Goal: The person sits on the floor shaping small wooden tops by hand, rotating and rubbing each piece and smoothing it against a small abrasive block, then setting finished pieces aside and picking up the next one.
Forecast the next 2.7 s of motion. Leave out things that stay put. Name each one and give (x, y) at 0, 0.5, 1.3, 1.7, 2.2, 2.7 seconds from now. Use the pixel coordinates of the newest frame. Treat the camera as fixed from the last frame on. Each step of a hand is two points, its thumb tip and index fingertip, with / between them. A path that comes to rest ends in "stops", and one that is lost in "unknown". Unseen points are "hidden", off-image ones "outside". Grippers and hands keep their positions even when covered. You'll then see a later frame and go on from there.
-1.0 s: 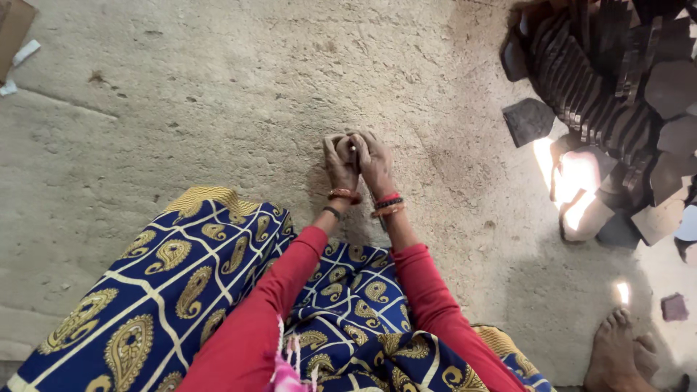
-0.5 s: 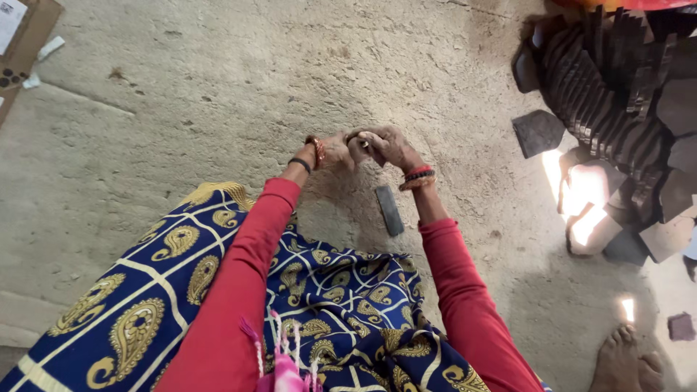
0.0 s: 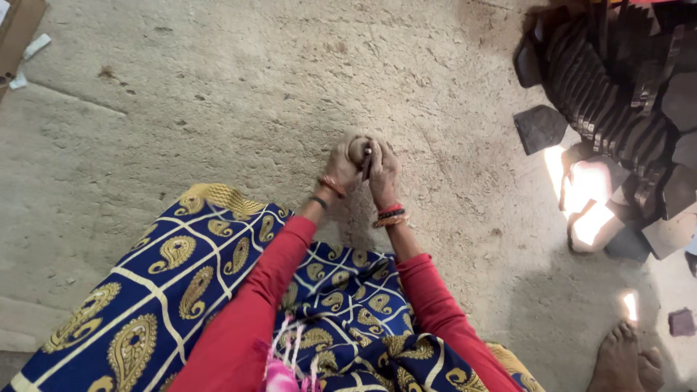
small round wooden top: (360, 150) (361, 140) (359, 136) (355, 148) (348, 138) (351, 140)
small maroon sandpaper piece: (367, 164) (379, 152) (374, 147) (362, 165) (361, 132) (381, 144)
left hand: (369, 151)/(363, 140) (345, 157)/(341, 127) (325, 154)/(327, 139) (364, 144)/(363, 134) (321, 168)/(318, 163) (360, 153)/(359, 132)
right hand: (371, 145)/(365, 139) (368, 125)/(358, 128) (363, 124)/(354, 129) (368, 142)/(361, 135) (353, 111)/(347, 118) (383, 129)/(373, 125)

